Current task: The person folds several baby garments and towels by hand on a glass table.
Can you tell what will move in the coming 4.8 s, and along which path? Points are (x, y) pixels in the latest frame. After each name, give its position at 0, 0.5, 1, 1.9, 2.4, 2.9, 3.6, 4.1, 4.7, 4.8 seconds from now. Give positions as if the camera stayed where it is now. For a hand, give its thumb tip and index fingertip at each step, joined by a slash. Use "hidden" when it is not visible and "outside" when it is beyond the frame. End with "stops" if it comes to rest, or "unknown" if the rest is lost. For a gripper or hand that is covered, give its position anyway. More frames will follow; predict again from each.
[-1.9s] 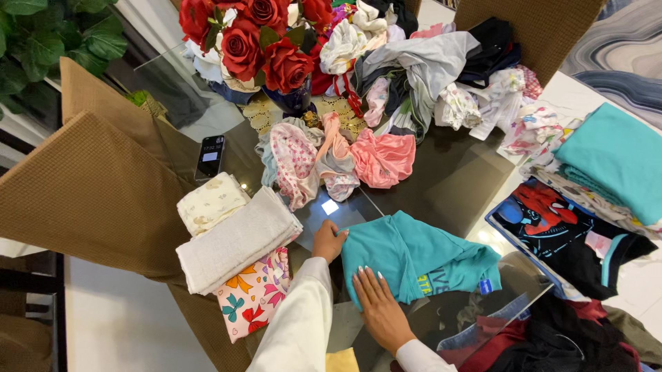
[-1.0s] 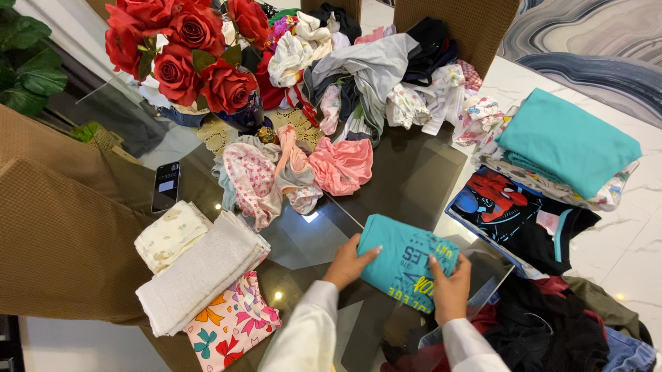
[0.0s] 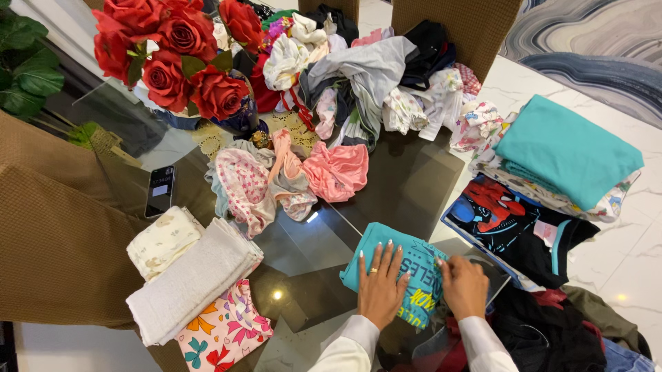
teal printed T-shirt: (405, 273) (407, 276) (410, 276) (407, 275) (408, 276) (407, 304) (506, 227) (585, 166) (582, 147) (576, 151)
left hand: (408, 275)/(399, 249) (378, 239)/(372, 235) (373, 232)/(366, 237) (363, 285)/(349, 292) (360, 282)/(345, 281) (372, 306)/(376, 284) (361, 362)/(386, 313) (383, 237)/(389, 233) (392, 232)/(398, 233) (395, 231)/(401, 232)
right hand: (445, 263)/(453, 267) (451, 263)/(461, 277) (451, 264)/(455, 280) (441, 307)/(445, 316) (454, 296)/(467, 297) (428, 296)/(428, 284) (504, 287)/(506, 259) (622, 159)/(625, 147) (620, 142)/(615, 136) (616, 146)/(615, 142)

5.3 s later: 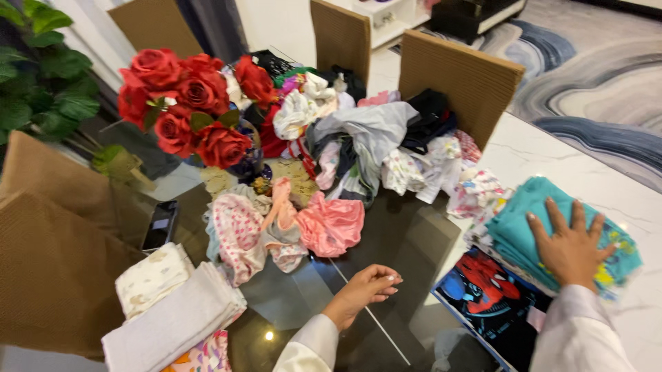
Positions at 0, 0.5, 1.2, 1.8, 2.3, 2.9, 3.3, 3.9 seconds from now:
teal printed T-shirt: (562, 234) (539, 235) stops
pink ruffled shorts: (331, 225) (331, 225) (335, 257) (316, 282) (344, 281) (314, 282) (312, 298) (306, 296)
left hand: (391, 274)/(395, 274) (358, 274)/(359, 274) (332, 259)/(328, 238) (297, 247)/(301, 239) (267, 264)/(282, 260) (276, 284)/(267, 270) (265, 298)/(268, 285) (258, 286)/(241, 274)
right hand: (529, 218)/(549, 199) (369, 230)/(363, 223) (344, 253)/(345, 239) (366, 242)/(366, 234) (363, 240)/(362, 230) (367, 259)/(352, 253) (359, 257)/(349, 242) (341, 262)/(349, 257)

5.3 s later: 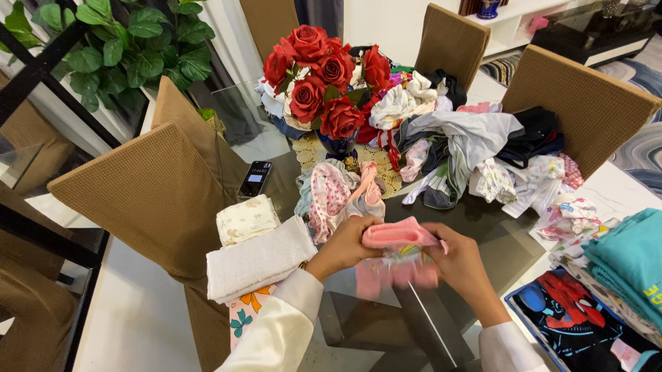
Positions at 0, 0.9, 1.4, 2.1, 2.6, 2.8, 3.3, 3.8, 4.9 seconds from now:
pink ruffled shorts: (398, 255) (394, 294) (400, 301) (361, 315) (331, 312) (322, 318) (294, 314) (292, 315) (262, 318)
left hand: (388, 257)/(383, 232) (372, 300)/(366, 293) (368, 289)/(362, 289) (335, 291)/(330, 285) (284, 304)/(285, 294) (279, 322)/(281, 322) (252, 321)/(242, 320) (272, 318)/(266, 298) (390, 238)/(392, 224)
right hand: (423, 248)/(423, 226) (416, 310)/(424, 315) (371, 322)/(376, 287) (361, 283)/(346, 299) (340, 299)/(339, 293) (329, 291)/(334, 286) (297, 296)/(309, 280) (282, 322)/(281, 294) (409, 232)/(409, 224)

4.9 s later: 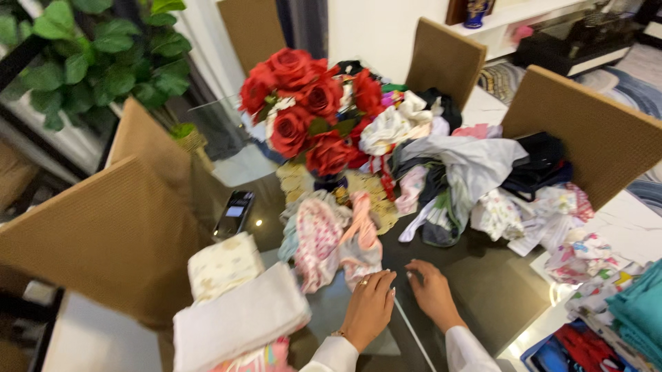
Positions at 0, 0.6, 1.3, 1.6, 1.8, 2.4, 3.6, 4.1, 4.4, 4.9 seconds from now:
white car-print baby shorts: (496, 215) (494, 211) (427, 295) (421, 348) outside outside outside outside outside outside
left hand: (392, 292)/(393, 274) (412, 288)/(414, 275) (407, 285)/(404, 284) (416, 311)/(418, 303) (382, 328)/(391, 309) (406, 344)/(411, 340) outside outside outside (369, 367)/(356, 364)
right hand: (411, 274)/(410, 265) (485, 240)/(484, 235) (438, 287)/(437, 283) (428, 323)/(431, 316) (446, 338)/(451, 330) (436, 359)/(420, 355) (489, 352)/(488, 342) outside (494, 359)/(490, 318) outside/(474, 362)

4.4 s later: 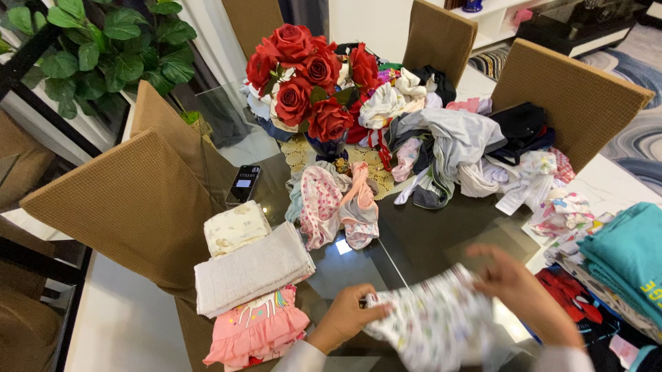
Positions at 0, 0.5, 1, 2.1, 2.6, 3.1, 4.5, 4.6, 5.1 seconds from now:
white car-print baby shorts: (434, 318) (410, 303) (421, 311) (426, 307) (427, 309) (426, 316) (408, 320) stops
left hand: (389, 308)/(376, 310) (367, 309)/(357, 307) (405, 323)/(399, 291) (410, 302)/(406, 276) (404, 310)/(407, 288) (403, 331)/(410, 309) (392, 328)/(386, 321) (389, 313)/(383, 310) (381, 303)/(369, 305)
right hand: (472, 286)/(470, 255) (442, 314)/(458, 300) (473, 335)/(472, 323) (477, 305)/(481, 296) (404, 349)/(416, 345) (453, 355)/(456, 336) (440, 325)/(442, 328) (436, 312)/(441, 317) (432, 297)/(444, 300)

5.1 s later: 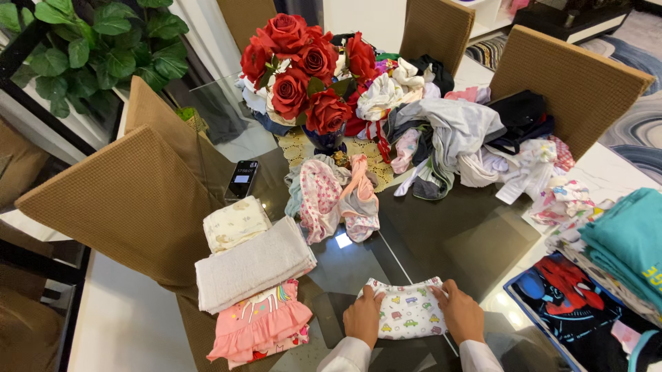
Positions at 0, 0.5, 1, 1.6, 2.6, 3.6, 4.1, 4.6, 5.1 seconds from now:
white car-print baby shorts: (410, 310) (409, 310) (414, 315) (418, 308) (426, 304) (489, 249) (483, 262) stops
white and pink patterned garment: (562, 203) (562, 203) (562, 203) (562, 203) (562, 203) (562, 203) (555, 187) (573, 182) (496, 194)
left hand: (382, 296)/(369, 298) (392, 317)/(390, 290) (381, 306)/(382, 304) (387, 280)/(401, 301) (407, 303)/(394, 298) (437, 267)/(436, 260) (457, 248)/(456, 242) (456, 244)/(457, 242) (489, 241)/(474, 215)
right hand: (433, 289)/(445, 291) (400, 318)/(405, 290) outside/(387, 335) (442, 324)/(440, 317) (408, 304)/(413, 280) (502, 232)/(503, 230) (524, 210)/(533, 196) (516, 199)/(533, 192) (537, 170)/(537, 152)

